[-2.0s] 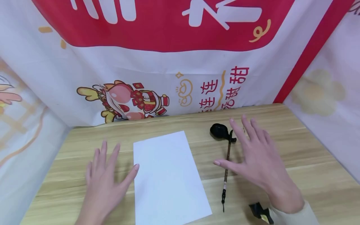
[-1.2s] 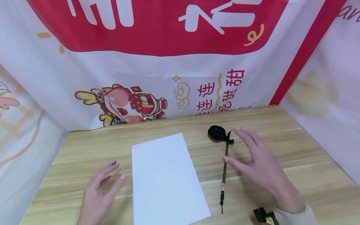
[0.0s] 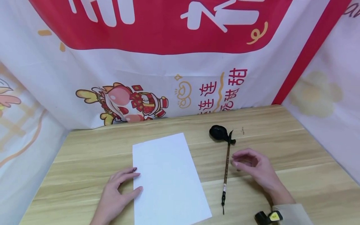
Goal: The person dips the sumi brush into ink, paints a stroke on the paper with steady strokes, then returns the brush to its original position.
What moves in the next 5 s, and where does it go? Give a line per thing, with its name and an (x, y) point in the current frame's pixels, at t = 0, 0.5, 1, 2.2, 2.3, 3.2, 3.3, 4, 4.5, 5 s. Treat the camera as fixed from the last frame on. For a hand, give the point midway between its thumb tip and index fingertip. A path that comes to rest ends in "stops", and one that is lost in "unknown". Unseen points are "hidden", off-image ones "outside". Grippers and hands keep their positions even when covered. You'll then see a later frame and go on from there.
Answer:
brown-handled sumi brush: (226, 169) (226, 169) (226, 169) (224, 169) (225, 169) (224, 168) (223, 168) (223, 167) (223, 166) (227, 156)
right hand: (231, 160) (227, 161) (224, 164) (221, 169) (220, 169) (220, 174) (220, 174) (220, 172) (221, 166) (226, 156)

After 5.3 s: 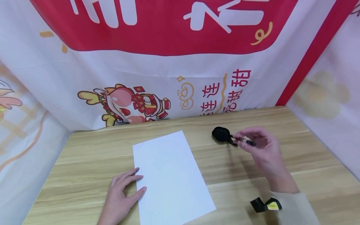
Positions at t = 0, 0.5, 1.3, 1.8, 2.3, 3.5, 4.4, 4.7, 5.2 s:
brown-handled sumi brush: (238, 139) (235, 126) (239, 123) (242, 122) (247, 121) (247, 121) (254, 119) stops
right hand: (237, 139) (231, 127) (233, 124) (241, 119) (251, 113) (251, 115) (260, 113) stops

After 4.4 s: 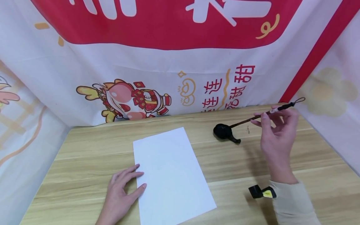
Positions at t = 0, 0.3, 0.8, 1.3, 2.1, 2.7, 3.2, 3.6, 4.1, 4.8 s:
brown-handled sumi brush: (258, 117) (257, 117) (259, 116) (261, 117) (263, 117) (261, 117) (262, 116) (266, 115) (262, 116) (261, 116)
right hand: (265, 110) (265, 111) (267, 110) (269, 110) (272, 109) (269, 110) (271, 109) (274, 109) (269, 109) (269, 110)

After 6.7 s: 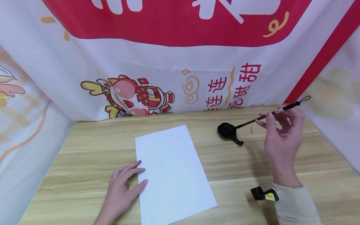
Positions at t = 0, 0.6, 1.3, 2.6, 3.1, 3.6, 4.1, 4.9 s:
brown-handled sumi brush: (264, 117) (267, 116) (270, 115) (273, 115) (262, 118) (267, 117) (268, 117) (274, 115)
right hand: (270, 110) (273, 109) (278, 109) (282, 109) (270, 112) (275, 111) (277, 111) (280, 111)

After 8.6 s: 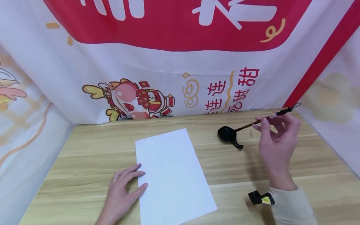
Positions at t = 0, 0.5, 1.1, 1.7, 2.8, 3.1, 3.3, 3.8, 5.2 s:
brown-handled sumi brush: (260, 121) (265, 120) (269, 120) (268, 120) (271, 119) (261, 119) (246, 120) (216, 118) (184, 130)
right hand: (267, 115) (273, 114) (275, 114) (275, 114) (278, 113) (266, 113) (253, 114) (222, 111) (188, 121)

